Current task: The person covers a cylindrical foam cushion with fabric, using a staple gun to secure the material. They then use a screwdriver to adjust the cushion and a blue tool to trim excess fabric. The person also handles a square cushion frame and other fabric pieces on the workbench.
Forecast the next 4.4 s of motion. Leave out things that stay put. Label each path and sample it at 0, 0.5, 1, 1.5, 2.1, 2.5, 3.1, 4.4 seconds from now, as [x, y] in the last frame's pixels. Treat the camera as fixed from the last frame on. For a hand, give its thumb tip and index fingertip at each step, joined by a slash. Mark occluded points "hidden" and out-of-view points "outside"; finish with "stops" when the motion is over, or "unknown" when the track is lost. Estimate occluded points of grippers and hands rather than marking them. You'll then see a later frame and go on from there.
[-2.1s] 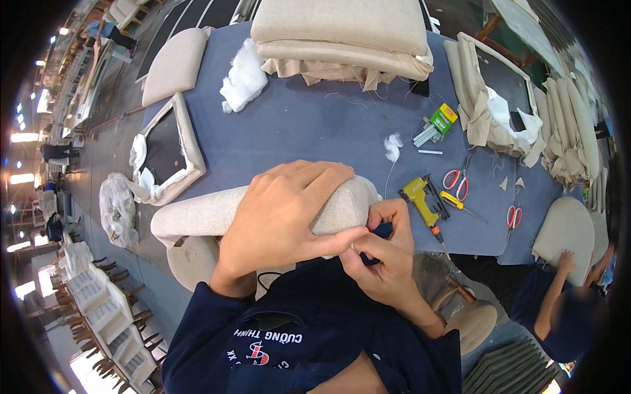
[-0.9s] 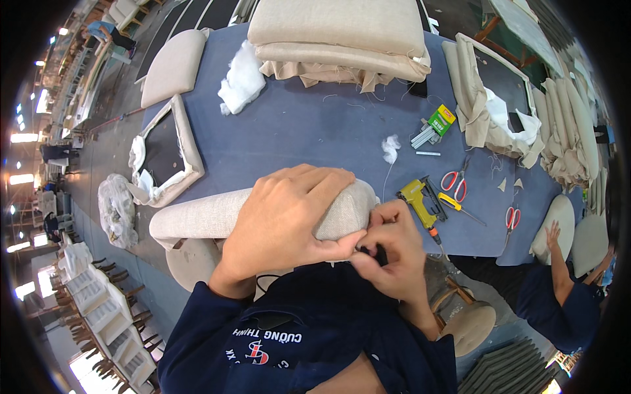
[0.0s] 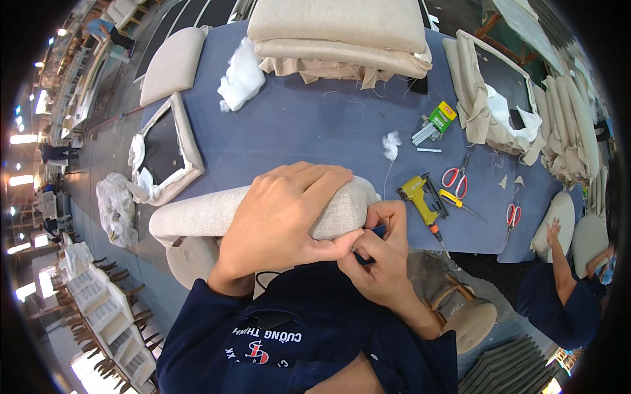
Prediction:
beige fabric-covered seat cushion: [264, 215] [269, 207] [267, 203] [266, 205] [264, 215] [270, 223] stops
small flat blue plastic tool: [364, 258] [368, 244] [373, 230] [380, 230] [390, 230] [389, 246] [396, 254] [395, 247]
left hand: [341, 230]/[347, 174] [336, 216]/[341, 161] [333, 214]/[340, 158] [338, 222]/[346, 167] [348, 237]/[352, 180] [359, 261]/[364, 198] [363, 273]/[367, 211] [372, 258]/[359, 218]
right hand: [334, 254]/[347, 240] [341, 236]/[346, 225] [342, 232]/[339, 227] [409, 221]/[403, 214] [388, 235]/[396, 202] [385, 250]/[394, 223] [392, 256]/[398, 233] [392, 249]/[395, 222]

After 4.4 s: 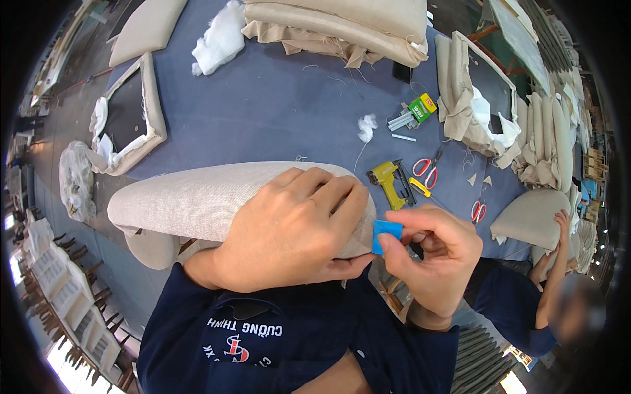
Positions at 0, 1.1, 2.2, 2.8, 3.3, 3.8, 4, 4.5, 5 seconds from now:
beige fabric-covered seat cushion: [245, 203] [247, 202] [243, 204] [209, 217] [212, 220] [199, 220] [196, 221] [200, 220] [205, 216]
small flat blue plastic tool: [386, 236] [395, 238] [434, 215] [343, 217] [356, 229] [301, 207] [306, 201] [319, 184] [333, 167]
left hand: [358, 246]/[349, 203] [353, 257]/[361, 191] [359, 246]/[349, 201] [319, 275]/[295, 173] [313, 266]/[311, 178] [303, 286]/[283, 192] [304, 289]/[285, 203] [310, 287]/[296, 199] [306, 277]/[304, 194]
right hand: [381, 238]/[390, 211] [388, 237]/[405, 219] [434, 206]/[440, 202] [309, 255]/[294, 217] [320, 246]/[302, 227] [316, 282]/[289, 276] [313, 283]/[295, 278] [314, 277]/[300, 271] [316, 207]/[299, 174]

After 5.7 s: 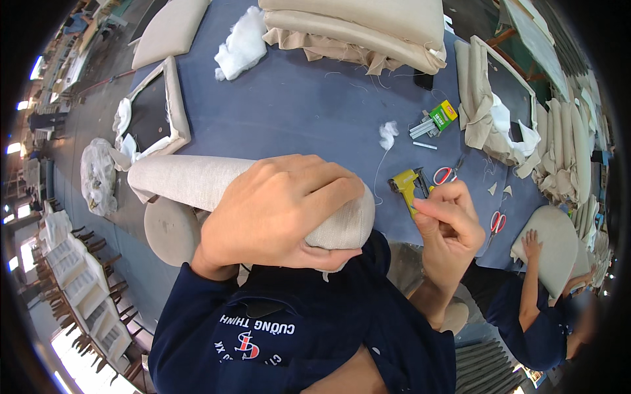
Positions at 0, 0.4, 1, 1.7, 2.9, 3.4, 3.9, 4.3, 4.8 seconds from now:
beige fabric-covered seat cushion: [251, 195] [250, 196] [257, 199] [265, 212] [268, 214] [251, 208] [220, 214] stops
small flat blue plastic tool: [378, 220] [392, 242] [392, 249] [404, 275] [405, 272] [409, 238] [358, 209] [349, 216] [347, 213]
left hand: [340, 243]/[355, 186] [341, 247]/[354, 192] [346, 256]/[365, 200] [358, 285]/[375, 231] [362, 286]/[378, 236] [336, 272]/[353, 215] [313, 284]/[320, 240] [322, 278]/[311, 245] unknown
right hand: [407, 215]/[414, 202] [387, 245]/[399, 218] [389, 248]/[399, 226] [399, 276]/[408, 256] [404, 271]/[407, 254] [414, 241]/[416, 234] [333, 278]/[318, 251] [335, 286]/[323, 267] [338, 288]/[326, 266]

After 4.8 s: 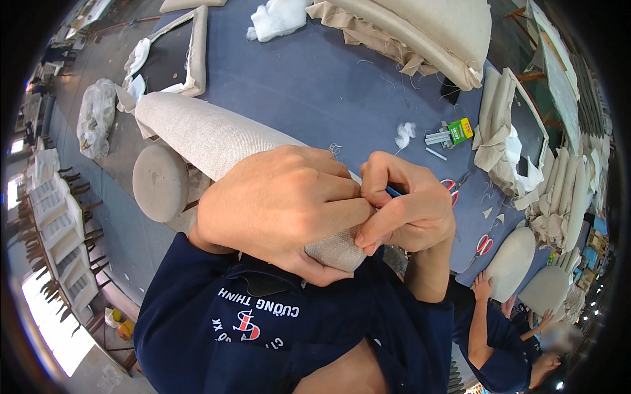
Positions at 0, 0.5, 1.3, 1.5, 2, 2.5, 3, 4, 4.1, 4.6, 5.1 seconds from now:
beige fabric-covered seat cushion: [248, 165] [267, 152] [297, 129] [298, 138] [305, 147] [301, 150] [303, 152] [389, 179] [388, 166] [334, 98] [359, 138]
small flat blue plastic tool: [393, 192] [416, 176] [424, 203] [427, 214] [433, 240] [425, 241] [427, 246] [409, 189] [425, 178] [440, 162] [440, 162]
right hand: [367, 268]/[360, 242] [415, 156]/[412, 136] [409, 205]/[404, 200] [430, 205]/[438, 193] [428, 241]/[447, 228] [419, 239]/[440, 231] [421, 243]/[440, 238] [417, 181]/[418, 183] [425, 177]/[430, 180] [376, 110]/[419, 89] [358, 157]/[416, 114]

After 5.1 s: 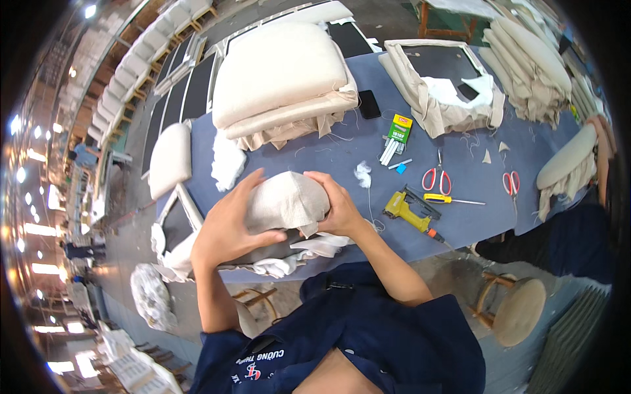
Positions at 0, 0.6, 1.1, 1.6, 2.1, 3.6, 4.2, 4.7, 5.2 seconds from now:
beige fabric-covered seat cushion: [276, 222] [266, 216] [251, 207] [243, 206] [243, 206] [244, 205] [249, 207] [260, 204] [269, 199]
left hand: [281, 230]/[262, 176] [261, 233]/[225, 204] [225, 187]/[219, 187] [211, 176]/[220, 178] [222, 191]/[230, 187] [225, 187]/[232, 191] [231, 195]/[229, 208] [220, 191]/[224, 201] [216, 186]/[219, 190]
right hand: [300, 229]/[308, 172] [290, 198]/[277, 142] [259, 197]/[256, 166] [243, 187]/[238, 175] [246, 188]/[242, 176] [246, 197]/[254, 147] [254, 200]/[262, 150] [254, 196]/[257, 148] [403, 228]/[407, 214]

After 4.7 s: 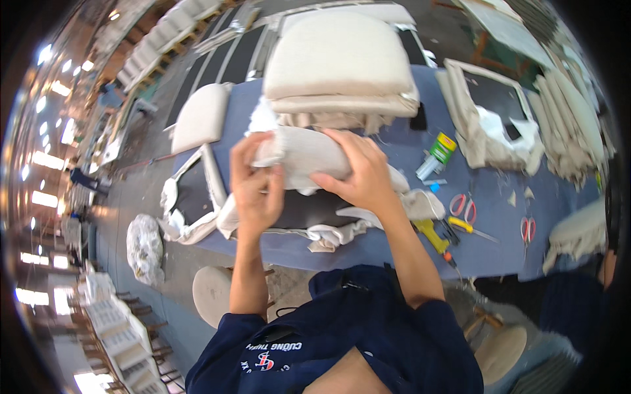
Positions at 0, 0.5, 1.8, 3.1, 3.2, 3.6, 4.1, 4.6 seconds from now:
beige fabric-covered seat cushion: [315, 189] [324, 187] [300, 183] [301, 202] [302, 202] [290, 207] [286, 213] [275, 222]
yellow pneumatic staple gun: [436, 234] [432, 229] [321, 213] [324, 255] [324, 257] [309, 263] [311, 271] [417, 243]
left hand: [278, 164]/[278, 176] [272, 158]/[273, 162] [285, 171]/[289, 177] [268, 223]/[273, 226] [266, 222]/[270, 223] [262, 219]/[272, 183] [261, 232]/[276, 201] [259, 232]/[271, 204]
right hand: [311, 179]/[326, 131] [423, 245]/[430, 233] [301, 228]/[318, 192] [300, 269]/[309, 231] [302, 270]/[308, 231] [286, 280]/[297, 232] [289, 282]/[288, 257] [428, 236]/[432, 210]

